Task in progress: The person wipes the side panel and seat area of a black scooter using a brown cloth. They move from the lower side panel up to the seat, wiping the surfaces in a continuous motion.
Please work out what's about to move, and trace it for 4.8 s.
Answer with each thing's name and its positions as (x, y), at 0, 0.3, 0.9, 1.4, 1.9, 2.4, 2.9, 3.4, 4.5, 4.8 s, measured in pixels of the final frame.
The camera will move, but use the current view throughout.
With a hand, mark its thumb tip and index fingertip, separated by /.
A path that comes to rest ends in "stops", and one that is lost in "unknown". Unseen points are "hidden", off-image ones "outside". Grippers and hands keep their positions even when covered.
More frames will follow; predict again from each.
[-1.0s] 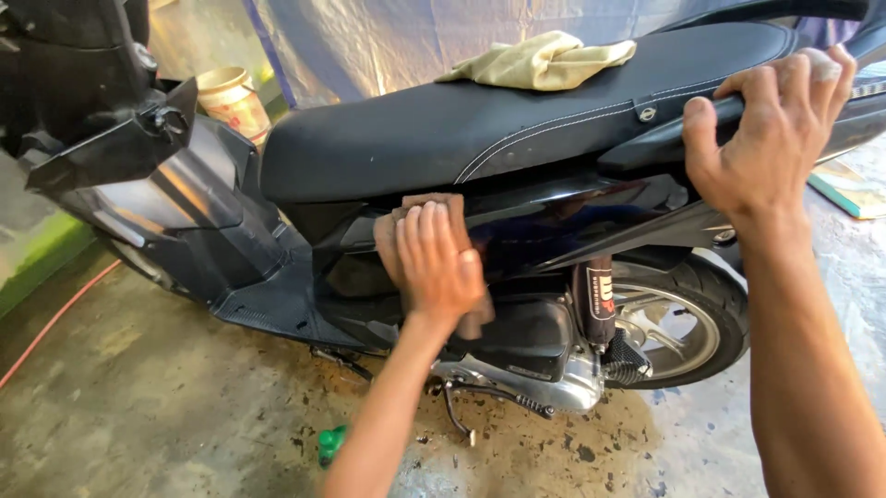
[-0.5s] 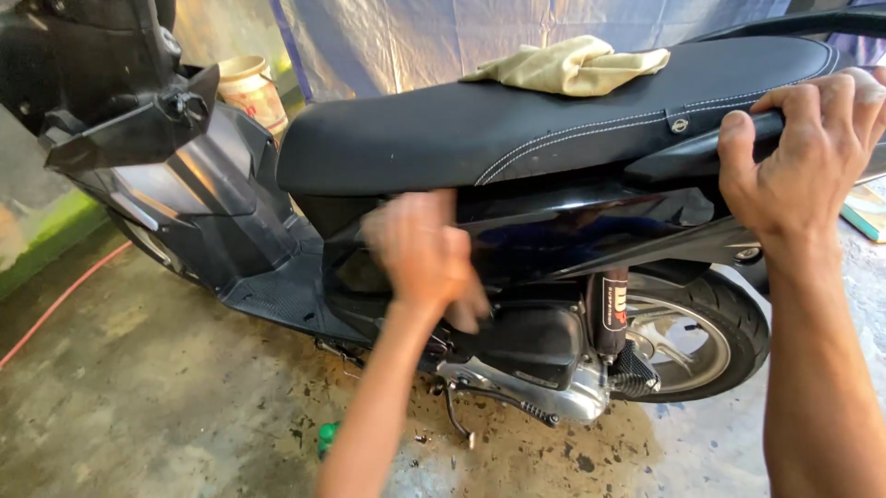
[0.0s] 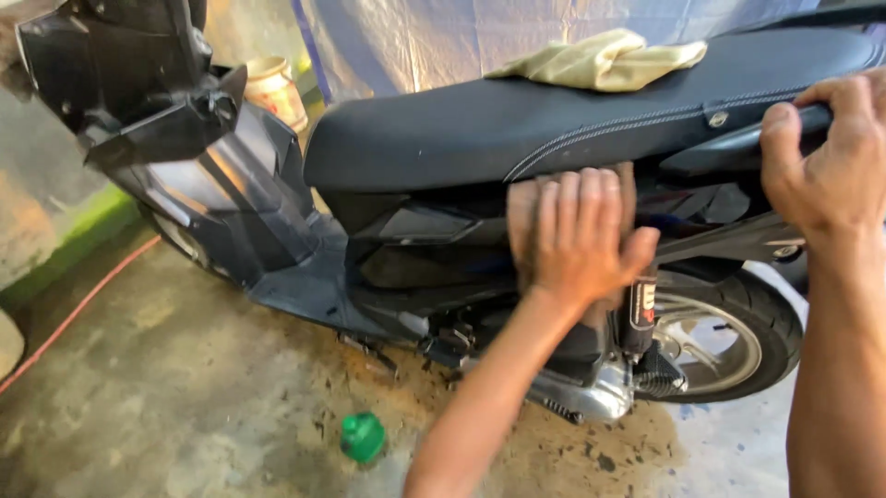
brown cloth: (570, 225) (435, 256) (458, 246) (535, 235) (605, 205) (652, 203) (594, 223) (551, 220) (563, 203) (511, 216)
left hand: (647, 221)/(602, 174) (474, 230)/(449, 191) (506, 245)/(486, 200) (581, 279)/(606, 236) (652, 251)/(699, 212) (686, 242)/(748, 211) (649, 226)/(655, 173) (561, 263)/(549, 199) (475, 245)/(437, 182) (475, 243)/(438, 186)
right hand: (790, 113)/(810, 107) (782, 116)/(807, 110) (808, 177)/(822, 121) (689, 272)/(757, 243) (609, 275)/(655, 253) (664, 278)/(678, 259) (650, 274)/(649, 253) (556, 247)/(557, 202) (529, 204)/(527, 162) (489, 215)/(481, 176)

